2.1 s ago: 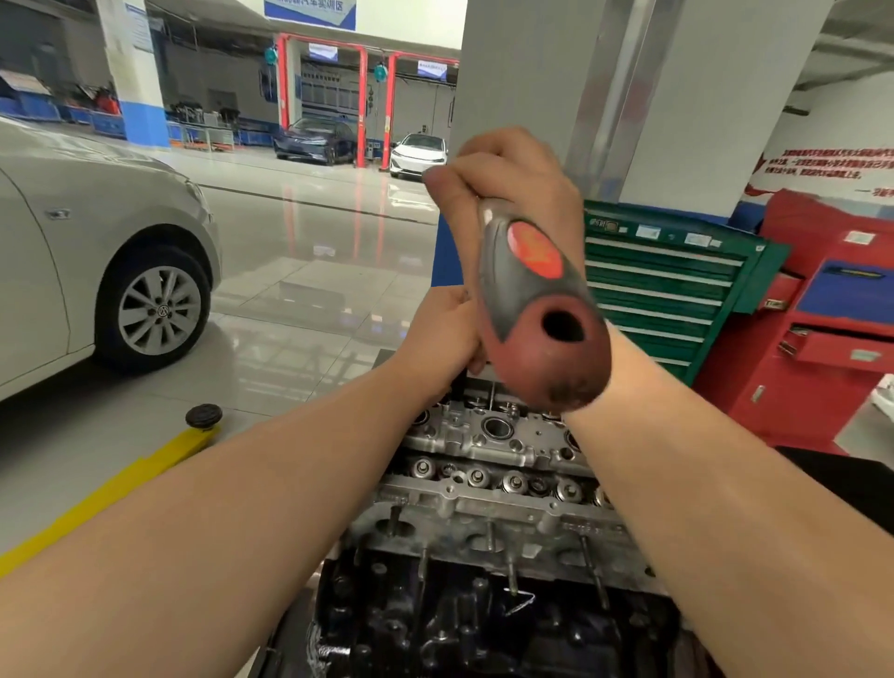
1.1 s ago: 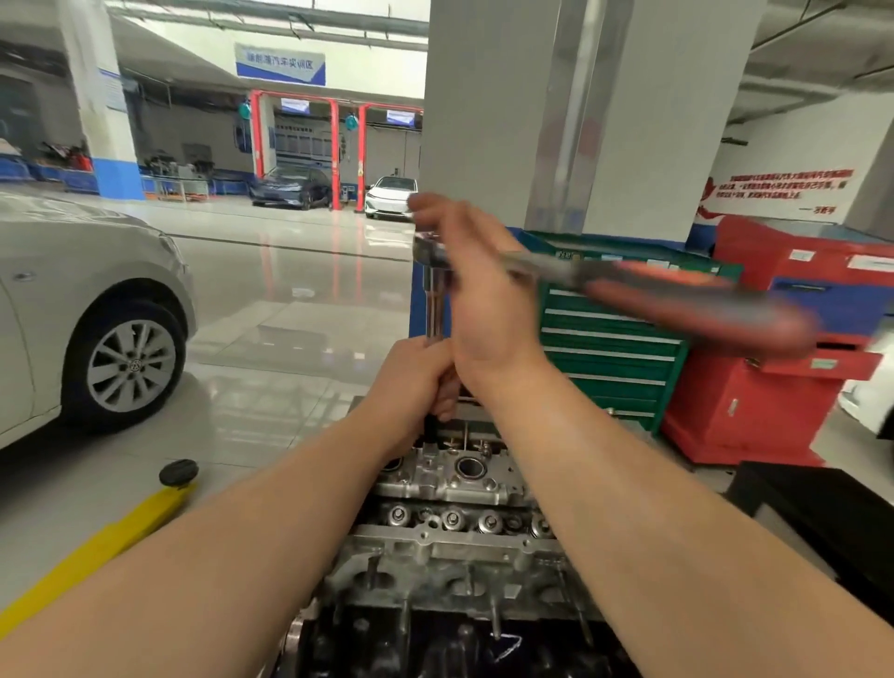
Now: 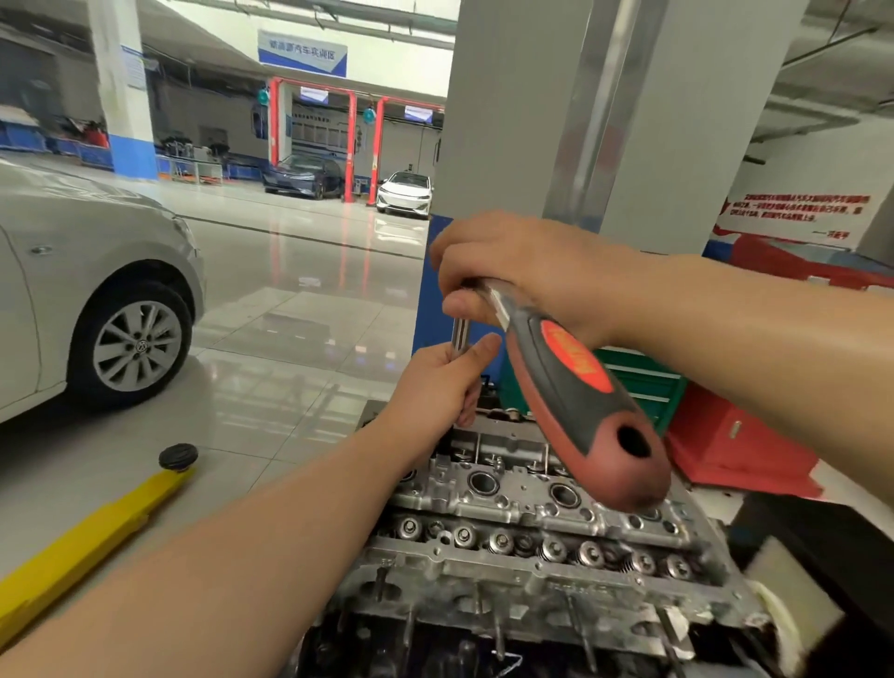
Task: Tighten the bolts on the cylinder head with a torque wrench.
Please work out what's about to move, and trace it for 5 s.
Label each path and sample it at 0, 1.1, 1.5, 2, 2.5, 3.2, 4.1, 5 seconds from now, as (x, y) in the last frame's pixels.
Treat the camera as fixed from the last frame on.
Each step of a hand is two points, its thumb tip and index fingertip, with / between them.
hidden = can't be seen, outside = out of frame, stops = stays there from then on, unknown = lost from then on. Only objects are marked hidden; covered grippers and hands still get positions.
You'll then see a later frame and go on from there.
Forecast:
ratchet wrench with red-black handle and socket extension: (496, 296) (485, 269) (500, 271) (463, 267) (457, 264) (464, 266) (457, 269) (487, 265)
left hand: (499, 335)/(483, 373) (467, 225)/(471, 214) (574, 292)/(615, 278) (423, 216)/(381, 258) (447, 198)/(414, 250) (416, 218)/(354, 260) (402, 374)/(379, 339) (514, 321)/(486, 352)
right hand: (436, 293)/(454, 294) (462, 300)/(459, 280) (489, 298)/(456, 332) (466, 298)/(439, 334) (430, 298)/(434, 330) (424, 308)/(447, 344) (499, 310)/(472, 285) (446, 218)/(435, 216)

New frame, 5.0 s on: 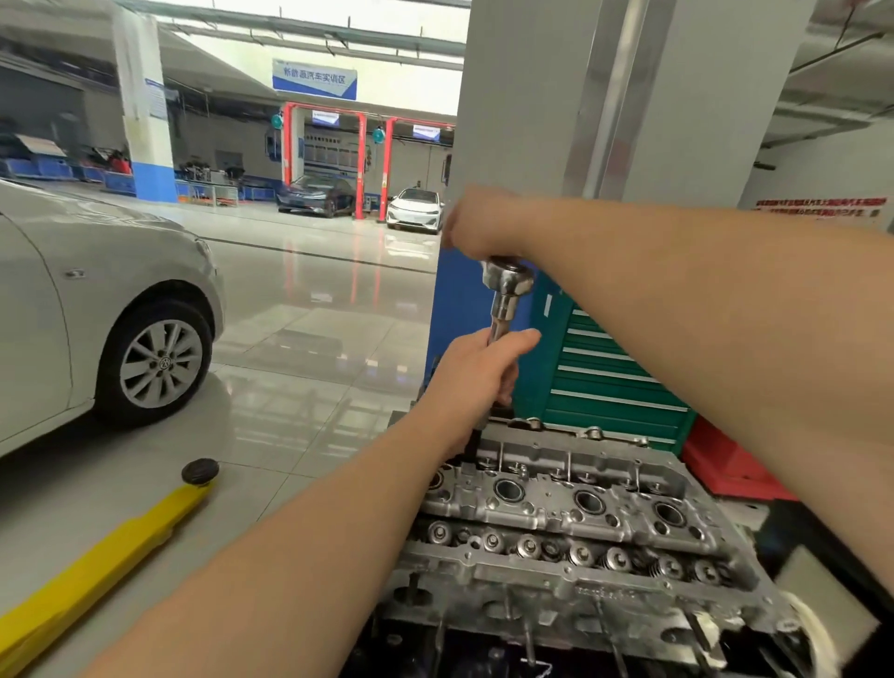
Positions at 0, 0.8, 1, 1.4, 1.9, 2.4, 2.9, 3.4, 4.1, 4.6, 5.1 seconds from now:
ratchet wrench with red-black handle and socket extension: (507, 280) (517, 290) (492, 279) (506, 282) (499, 282) (511, 284) (488, 281) (511, 280) (497, 279) (508, 284) (486, 281)
left hand: (535, 333)/(509, 363) (513, 335)/(500, 365) (515, 338)/(487, 368) (516, 325)/(498, 362) (529, 339)/(493, 364) (535, 348)/(503, 366) (517, 325)/(498, 363) (532, 333)/(504, 368) (521, 332)/(488, 372) (535, 339)/(503, 381) (505, 335)/(483, 365)
right hand: (466, 236)/(455, 234) (592, 314)/(654, 323) (592, 283)/(570, 292) (575, 291)/(574, 304) (518, 285)/(547, 291) (527, 301)/(545, 289) (536, 295)/(563, 294) (558, 289)/(585, 300) (514, 291)/(536, 293) (517, 284)/(538, 283) (504, 290)/(468, 264)

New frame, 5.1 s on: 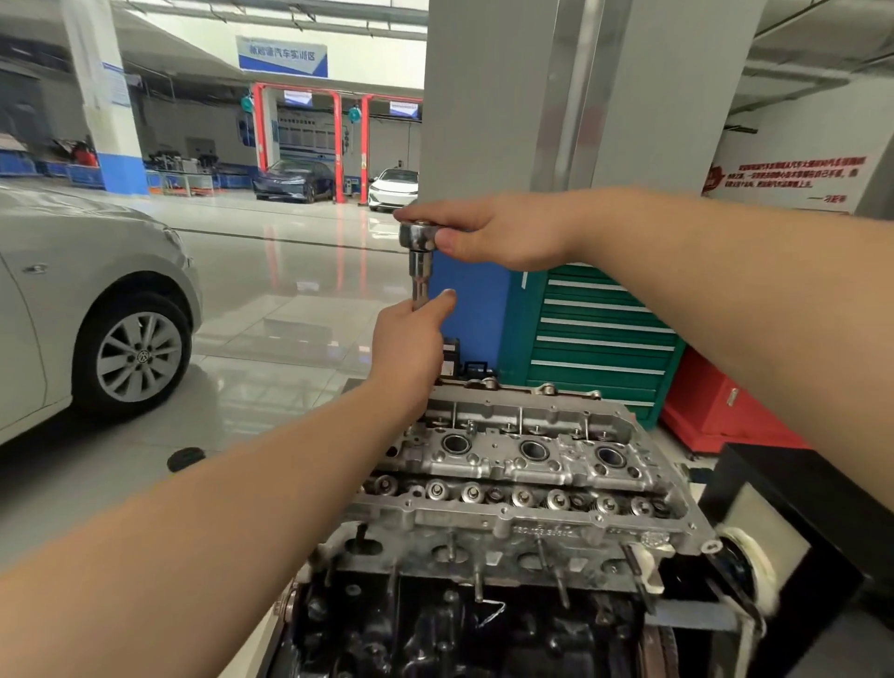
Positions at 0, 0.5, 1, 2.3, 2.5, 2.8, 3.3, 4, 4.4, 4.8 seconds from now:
ratchet wrench with red-black handle and socket extension: (420, 239) (431, 239) (423, 241) (428, 241) (445, 240) (427, 241) (443, 240) (426, 242) stops
left hand: (448, 294)/(425, 324) (454, 293)/(431, 335) (454, 299)/(432, 326) (461, 303)/(431, 321) (468, 295)/(448, 324) (449, 282)/(450, 302) (469, 283)/(454, 303) (454, 279)/(443, 311) (460, 302)/(433, 318) (438, 299)/(447, 315)
right hand: (434, 245)/(400, 223) (433, 244)/(473, 265) (408, 249)/(471, 253) (421, 253)/(434, 258) (448, 264)/(415, 236) (419, 250)/(477, 251) (453, 256)/(424, 218) (413, 246)/(432, 256) (415, 247)/(462, 248) (421, 245)/(429, 244)

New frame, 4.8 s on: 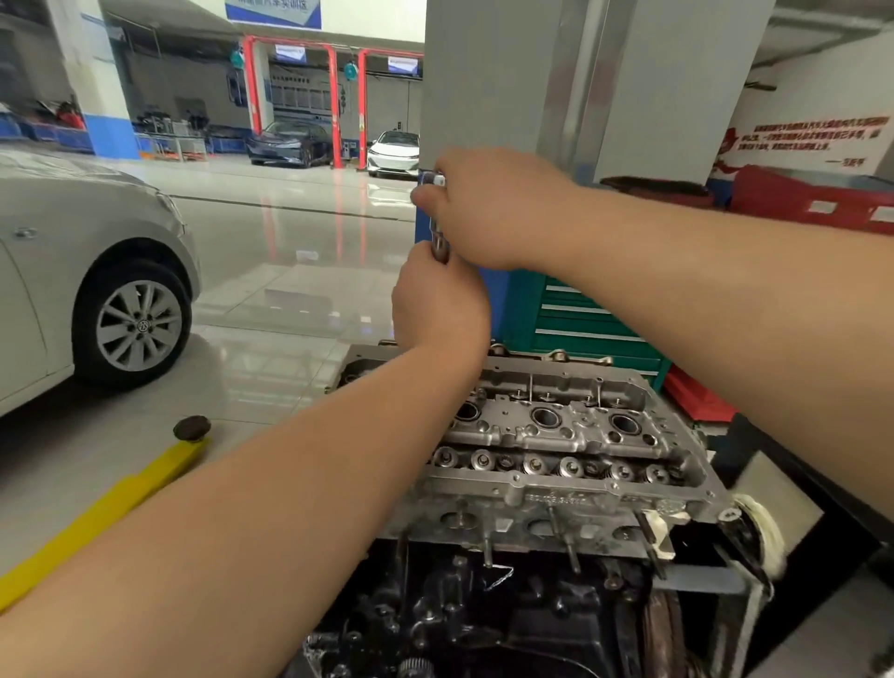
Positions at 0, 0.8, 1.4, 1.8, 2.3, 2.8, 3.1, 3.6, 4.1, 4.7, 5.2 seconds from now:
ratchet wrench with red-black handle and socket extension: (434, 189) (423, 189) (447, 211) (440, 192) (430, 217) (446, 209) (436, 215) (436, 211) (432, 196) (436, 197) (440, 210)
left hand: (446, 258)/(456, 276) (450, 265)/(450, 266) (472, 251)/(462, 269) (476, 260)/(433, 268) (445, 253)/(443, 286) (471, 256)/(454, 293) (463, 277)/(446, 291) (461, 258)/(455, 284) (472, 268)/(428, 279) (476, 269)/(434, 278) (466, 266)/(457, 280)
right hand: (428, 198)/(437, 197) (414, 167)/(447, 180) (418, 167)/(450, 179) (385, 195)/(408, 206) (351, 196)/(437, 183) (402, 171)/(458, 189) (369, 196)/(455, 192) (378, 174)/(441, 180) (374, 200)/(397, 207) (381, 198)/(406, 215) (380, 201)/(447, 201)

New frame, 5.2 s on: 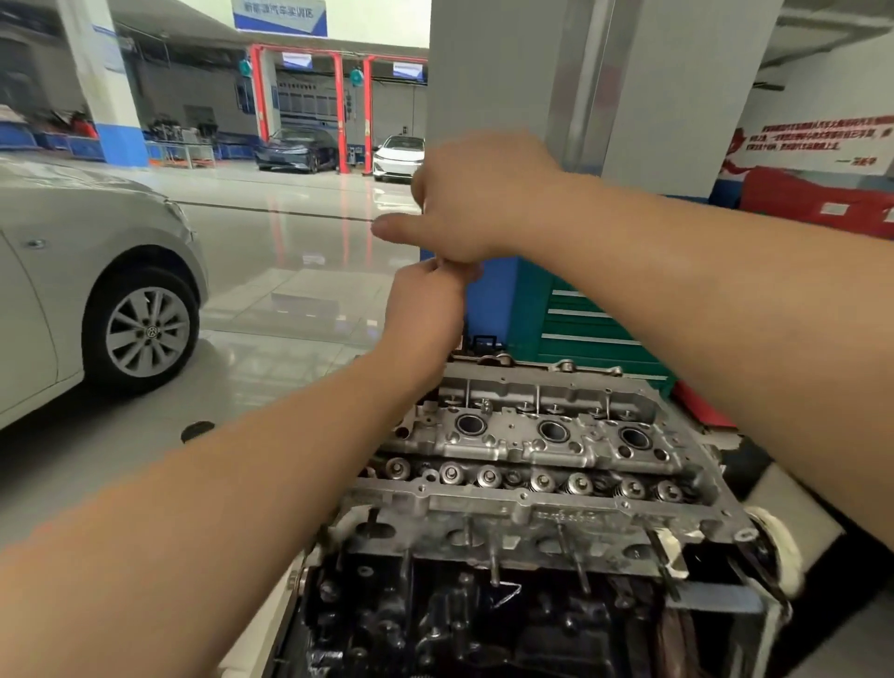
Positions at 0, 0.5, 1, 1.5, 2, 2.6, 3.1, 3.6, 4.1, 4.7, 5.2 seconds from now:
ratchet wrench with red-black handle and socket extension: (444, 221) (453, 224) (444, 222) (459, 213) (432, 230) (441, 228) (431, 230) (453, 211) (471, 215) (467, 215) (456, 212)
left hand: (472, 278)/(462, 291) (477, 277)/(463, 307) (483, 289)/(449, 310) (482, 303)/(455, 327) (458, 301)/(443, 344) (466, 297)/(441, 322) (464, 294)/(447, 309) (468, 291)/(453, 322) (469, 292)/(453, 327) (474, 296)/(453, 319) (464, 287)/(447, 296)
right hand: (383, 213)/(452, 212) (422, 196)/(445, 204) (379, 203)/(435, 224) (411, 234)/(424, 220) (371, 238)/(434, 217) (392, 220)/(453, 213) (381, 217)/(428, 223) (421, 219)/(422, 213) (508, 236)/(509, 231) (405, 213)/(444, 206) (487, 208)/(525, 225)

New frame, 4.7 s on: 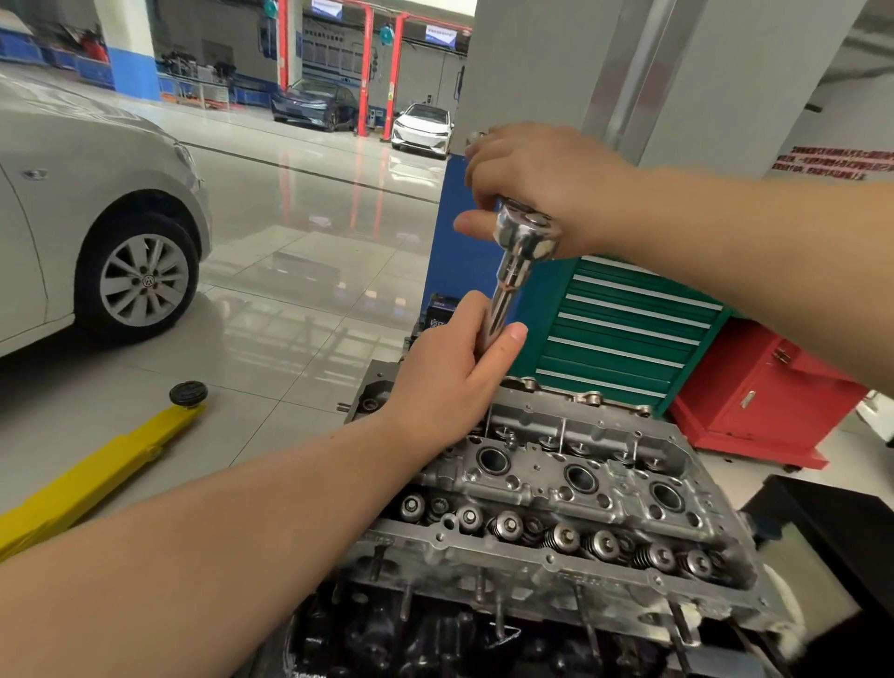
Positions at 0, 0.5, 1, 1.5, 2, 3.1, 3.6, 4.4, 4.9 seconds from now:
ratchet wrench with red-black handle and socket extension: (524, 232) (509, 225) (492, 221) (507, 232) (483, 221) (516, 234) (493, 227) stops
left hand: (519, 324)/(490, 344) (509, 312)/(487, 318) (495, 310)/(485, 327) (517, 298)/(487, 336) (508, 297)/(476, 340) (544, 291)/(508, 317) (557, 194)/(547, 191) (554, 198)/(468, 227) (534, 229)/(499, 239)
right hand: (456, 221)/(495, 215) (541, 222)/(581, 248) (472, 233)/(527, 237) (481, 221)/(459, 216) (505, 266)/(453, 235) (581, 271)/(562, 252) (561, 213)/(550, 188) (514, 263)/(448, 329) (477, 293)/(441, 335)

